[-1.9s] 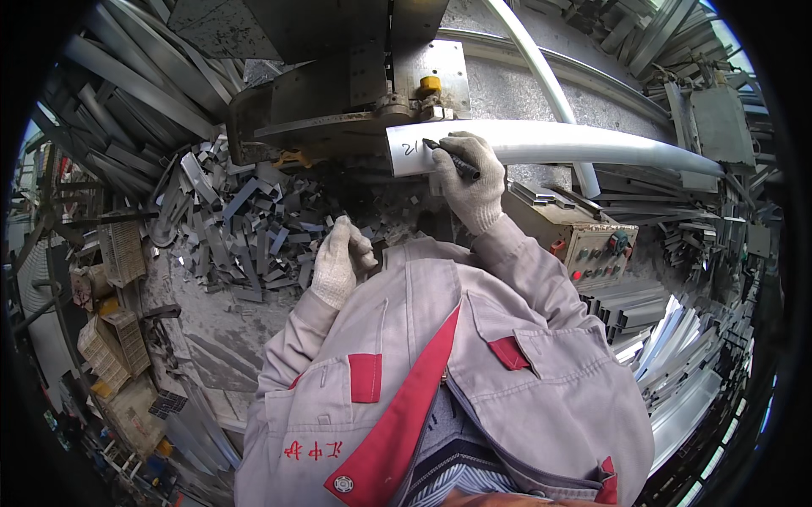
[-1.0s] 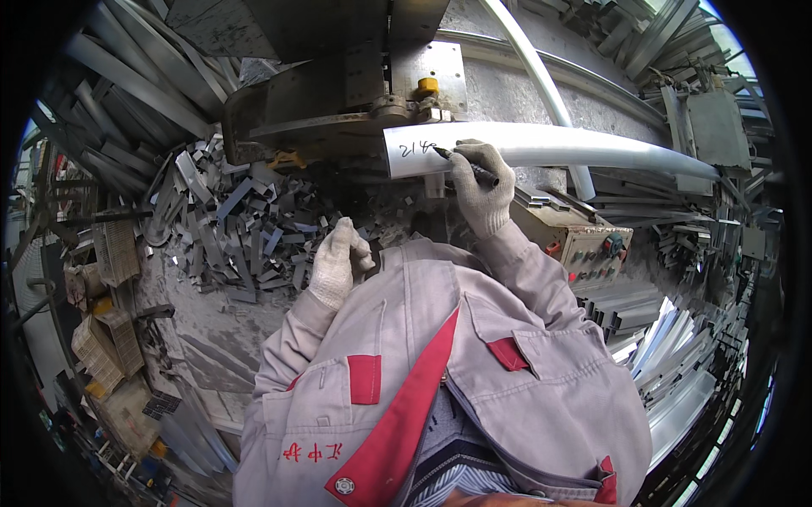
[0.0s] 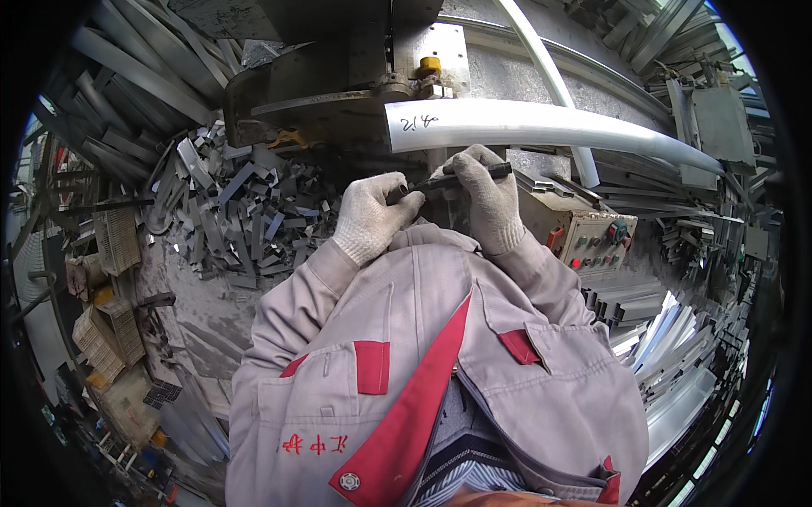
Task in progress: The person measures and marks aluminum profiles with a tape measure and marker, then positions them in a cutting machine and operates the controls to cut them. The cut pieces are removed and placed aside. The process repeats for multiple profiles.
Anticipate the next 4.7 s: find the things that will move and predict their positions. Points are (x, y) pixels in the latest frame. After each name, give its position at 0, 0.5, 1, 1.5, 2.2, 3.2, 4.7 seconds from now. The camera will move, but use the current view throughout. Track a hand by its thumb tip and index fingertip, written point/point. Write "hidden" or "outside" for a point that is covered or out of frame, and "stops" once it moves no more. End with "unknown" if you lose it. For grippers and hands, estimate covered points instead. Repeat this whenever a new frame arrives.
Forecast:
black marker pen: (457, 179) (447, 194) (442, 196) (453, 201) (417, 220) (600, 247) hidden
long aluminum profile marked 2140: (558, 125) (558, 125) (558, 125) (558, 125) (558, 125) (558, 125) (628, 187)
left hand: (418, 198)/(408, 207) (435, 221)/(429, 220) (426, 213)/(420, 213) (449, 229)/(448, 227) (410, 191)/(398, 216) (481, 202)/(472, 203) (511, 248)/(534, 213)
right hand: (458, 156)/(449, 172) (448, 173)/(443, 188) (447, 176)/(444, 193) (464, 183)/(460, 198) (431, 229)/(435, 224) (589, 257)/(595, 252) (672, 193)/(659, 177)

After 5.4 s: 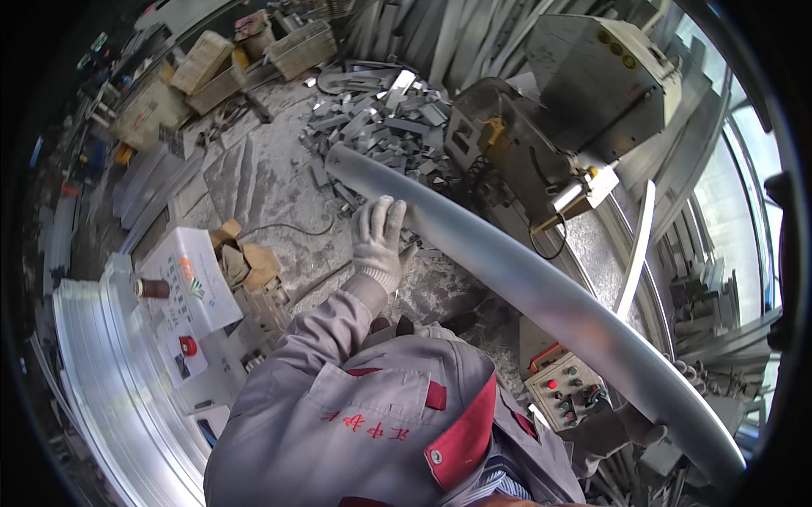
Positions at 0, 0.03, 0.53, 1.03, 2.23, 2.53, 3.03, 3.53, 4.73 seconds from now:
long aluminum profile marked 2140: (558, 304) (551, 297) (467, 162) (355, 64) (163, 63) (143, 76) (145, 91) (110, 157) (116, 202)
left hand: (415, 245)/(405, 198) (405, 251)/(393, 204) (298, 308)/(279, 293) (272, 258)/(260, 246) (166, 88)/(149, 85) (148, 101)/(133, 98) (134, 107)/(125, 96) (119, 150)/(117, 132) (120, 204)/(128, 199)
right hand: (663, 420)/(694, 376) (666, 419)/(699, 373) (682, 306)/(711, 201) (434, 51)/(417, 15) (155, 58)/(155, 49) (136, 64)/(135, 51) (139, 93)/(137, 94) (146, 73)/(140, 74) (173, 97)/(172, 91)

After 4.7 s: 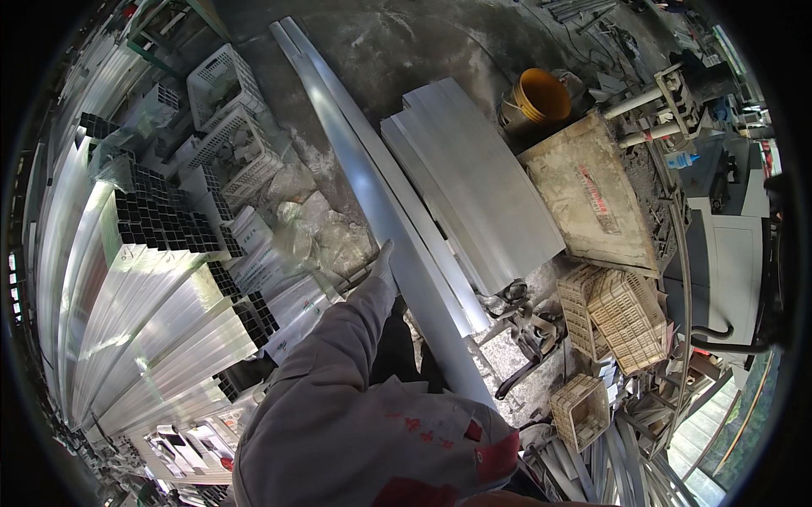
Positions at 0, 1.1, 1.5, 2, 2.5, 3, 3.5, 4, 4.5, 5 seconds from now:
long aluminum profile marked 2140: (391, 228) (403, 197) (408, 195) (405, 209) (391, 198) (391, 198) (391, 198) (391, 198) hidden hidden
left hand: (387, 240)/(404, 242) (400, 195)/(399, 200) (405, 329)/(404, 314) (395, 350)/(396, 337) (399, 346)/(397, 336) (375, 311)/(368, 304) (432, 341)/(428, 332) (455, 373)/(453, 362) (488, 462)/(489, 455) (439, 503)/(443, 497)
right hand: (520, 459)/(540, 449) (459, 314)/(473, 297) (470, 301)/(480, 288) (457, 285)/(471, 279) (463, 365)/(471, 357) (433, 451)/(440, 450) (441, 462)/(450, 459) (391, 479)/(392, 479) (360, 496)/(351, 492) (337, 504)/(331, 499)

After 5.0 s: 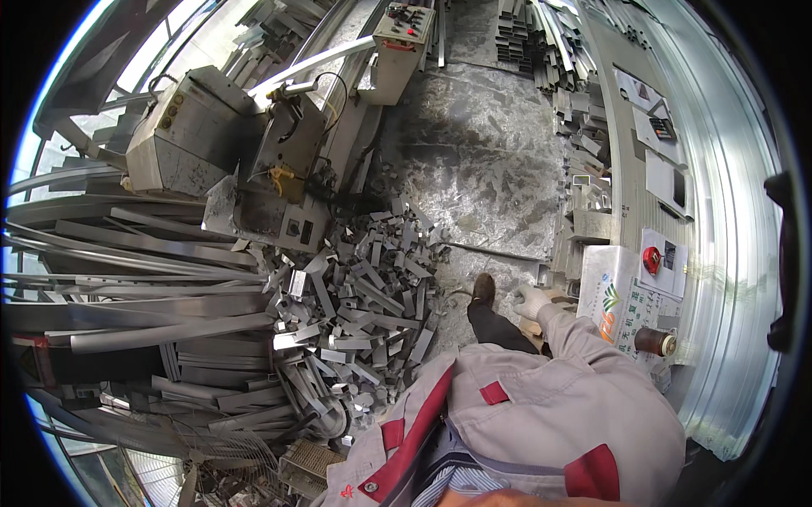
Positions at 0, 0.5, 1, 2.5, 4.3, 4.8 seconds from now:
left hand: (398, 400)/(396, 400) (405, 246)/(404, 248) (442, 92)/(441, 93) outside outside outside
right hand: (514, 310)/(517, 298) (564, 218)/(567, 210) (562, 187)/(564, 189) (524, 27)/(527, 31) outside outside

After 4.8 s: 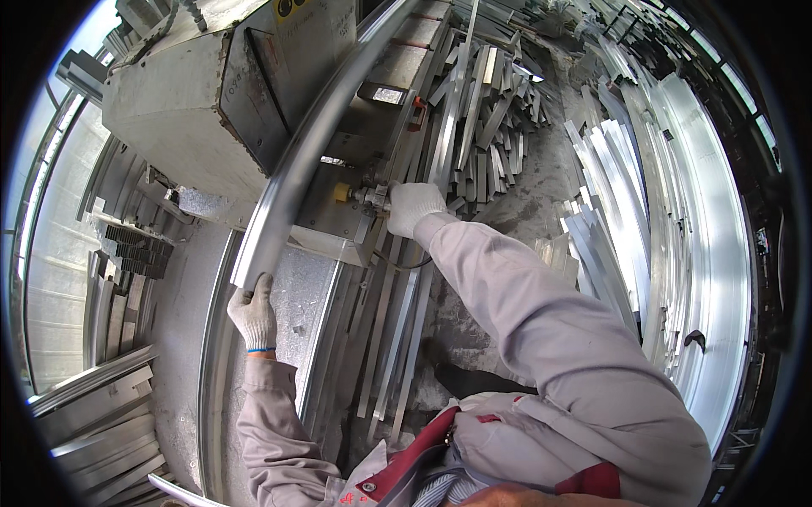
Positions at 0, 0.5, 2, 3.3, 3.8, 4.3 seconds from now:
long grooved aluminum profile: (327, 108) (283, 231) (221, 482) (186, 344) stops
left hand: (266, 275)/(264, 287) outside outside outside outside outside
right hand: (402, 215)/(403, 196) (402, 209)/(406, 194) (422, 221)/(415, 185) (479, 505)/(476, 491) outside/(461, 500) outside

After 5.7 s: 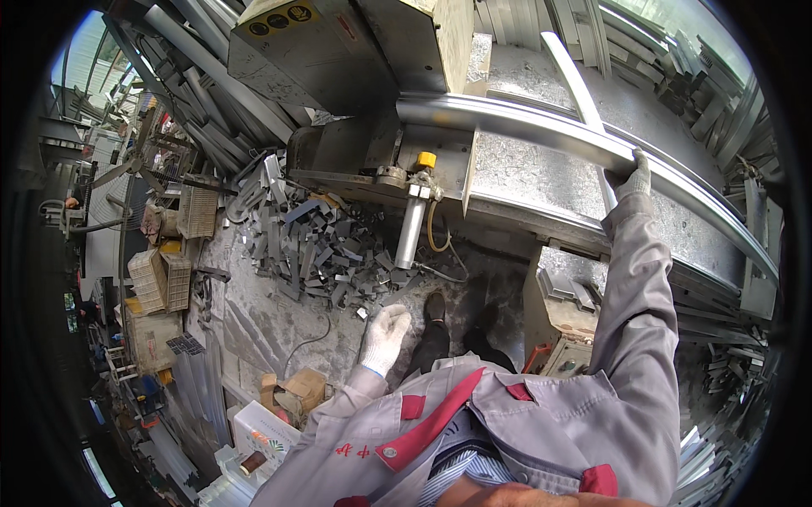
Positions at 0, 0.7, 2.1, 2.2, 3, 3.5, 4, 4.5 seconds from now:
long grooved aluminum profile: (609, 151) (614, 154) (628, 165) (628, 165) (626, 153) (667, 174) (659, 168) (647, 160)
left hand: (407, 318)/(404, 310) (433, 311)/(431, 299) (525, 137)/(535, 109) (523, 136)/(534, 109) (518, 133)/(525, 104) (504, 131)/(514, 93) (500, 128)/(508, 91) (512, 193)/(510, 148)
right hand: (635, 147)/(629, 150) (636, 145)/(627, 149) (632, 148)/(618, 158) (632, 149)/(618, 159) (611, 399)/(613, 399) (555, 386)/(562, 392) (576, 395)/(576, 398) (586, 392)/(610, 388)

